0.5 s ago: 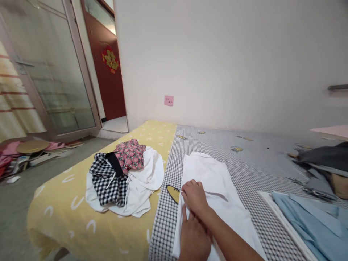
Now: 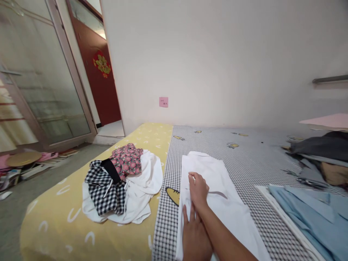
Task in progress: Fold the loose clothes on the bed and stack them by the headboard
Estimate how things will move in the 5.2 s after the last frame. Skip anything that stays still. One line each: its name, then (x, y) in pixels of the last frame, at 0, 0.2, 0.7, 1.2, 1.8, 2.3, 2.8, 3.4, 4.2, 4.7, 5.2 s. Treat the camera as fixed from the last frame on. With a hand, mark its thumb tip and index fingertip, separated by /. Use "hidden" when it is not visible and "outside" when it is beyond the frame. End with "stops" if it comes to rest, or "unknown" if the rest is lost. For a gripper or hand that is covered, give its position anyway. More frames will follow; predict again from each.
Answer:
white collared shirt: (213, 203) (213, 203) (213, 203) (213, 203) (213, 203) (214, 204) outside (209, 201) (211, 203) stops
left hand: (208, 225)/(212, 206) (208, 223)/(209, 205) (205, 219)/(207, 204) (179, 206)/(183, 194) (170, 242)/(189, 227) (183, 219)/(192, 208) outside (183, 166)/(189, 174) (181, 187)/(173, 185) (185, 188)/(192, 172) (193, 198)/(192, 187)
right hand: (192, 176)/(188, 179) (180, 194)/(178, 192) (243, 210)/(232, 203) outside/(267, 240) outside/(240, 237) (256, 245)/(244, 238) outside (222, 177)/(220, 180) (196, 189)/(194, 180) (194, 190)/(192, 180) (217, 204)/(215, 192)

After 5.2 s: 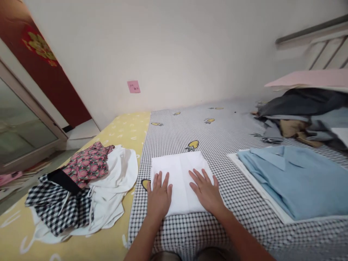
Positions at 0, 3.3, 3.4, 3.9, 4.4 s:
left hand: (169, 185)/(168, 174) (155, 255)/(166, 234) (158, 234)/(166, 214) (180, 196)/(182, 184) (182, 196)/(183, 185)
right hand: (192, 183)/(190, 172) (260, 221)/(255, 202) (235, 210)/(230, 190) (194, 218)/(187, 201) (193, 196)/(188, 181)

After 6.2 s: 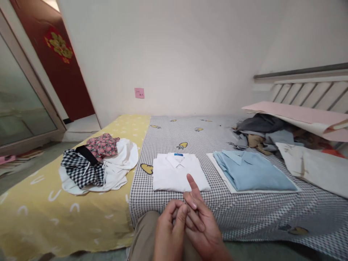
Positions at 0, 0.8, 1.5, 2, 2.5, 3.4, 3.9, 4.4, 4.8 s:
white collared shirt: (179, 173) (179, 173) (179, 173) (179, 173) (179, 173) (172, 173) (212, 149) (245, 164) (244, 166)
left hand: (188, 204)/(191, 211) (200, 205)/(198, 213) (187, 213)/(186, 216) (179, 174)/(183, 165) (146, 180)/(147, 177) (161, 168)/(161, 164) (201, 144)/(197, 140) (236, 165)/(229, 160) (236, 169)/(227, 164)
right hand: (193, 194)/(190, 178) (201, 196)/(196, 184) (193, 198)/(188, 192) (191, 179)/(188, 172) (210, 182)/(207, 179) (192, 172)/(193, 165) (231, 144)/(230, 140) (271, 163)/(271, 161) (272, 160)/(275, 152)

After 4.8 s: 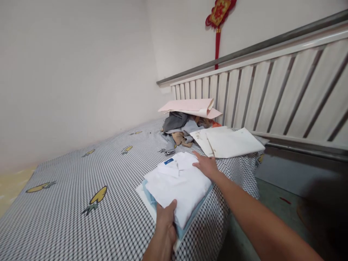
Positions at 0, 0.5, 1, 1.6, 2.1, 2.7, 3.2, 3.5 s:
left hand: (173, 197)/(165, 193) (174, 204)/(167, 199) (172, 190)/(163, 176) (168, 224)/(165, 205) unknown
right hand: (195, 160)/(194, 150) (177, 200)/(175, 187) (187, 167)/(185, 156) (192, 169)/(190, 161) outside unknown

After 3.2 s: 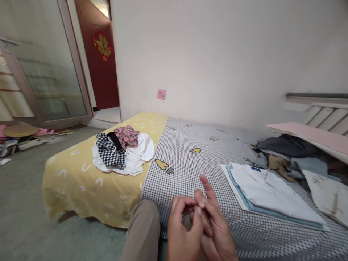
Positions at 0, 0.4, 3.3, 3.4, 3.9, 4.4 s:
pink floral top with black trim: (126, 136) (126, 136) (163, 179) (174, 180) (183, 178) (192, 176)
right hand: (202, 197)/(202, 179) (201, 196)/(200, 180) (172, 184)/(172, 173) (190, 176)/(189, 170) unknown

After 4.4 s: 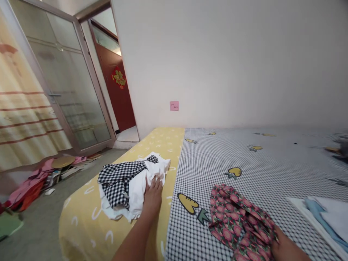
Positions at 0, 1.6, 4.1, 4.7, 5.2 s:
pink floral top with black trim: (242, 225) outside (230, 243) stops
crumpled white garment: (147, 183) (152, 189) (152, 189) (144, 186) (142, 190)
left hand: (156, 189)/(161, 182) outside unknown
right hand: (260, 229)/(256, 219) outside (260, 240)/(255, 219) (240, 235)/(239, 216) (238, 229)/(238, 213)

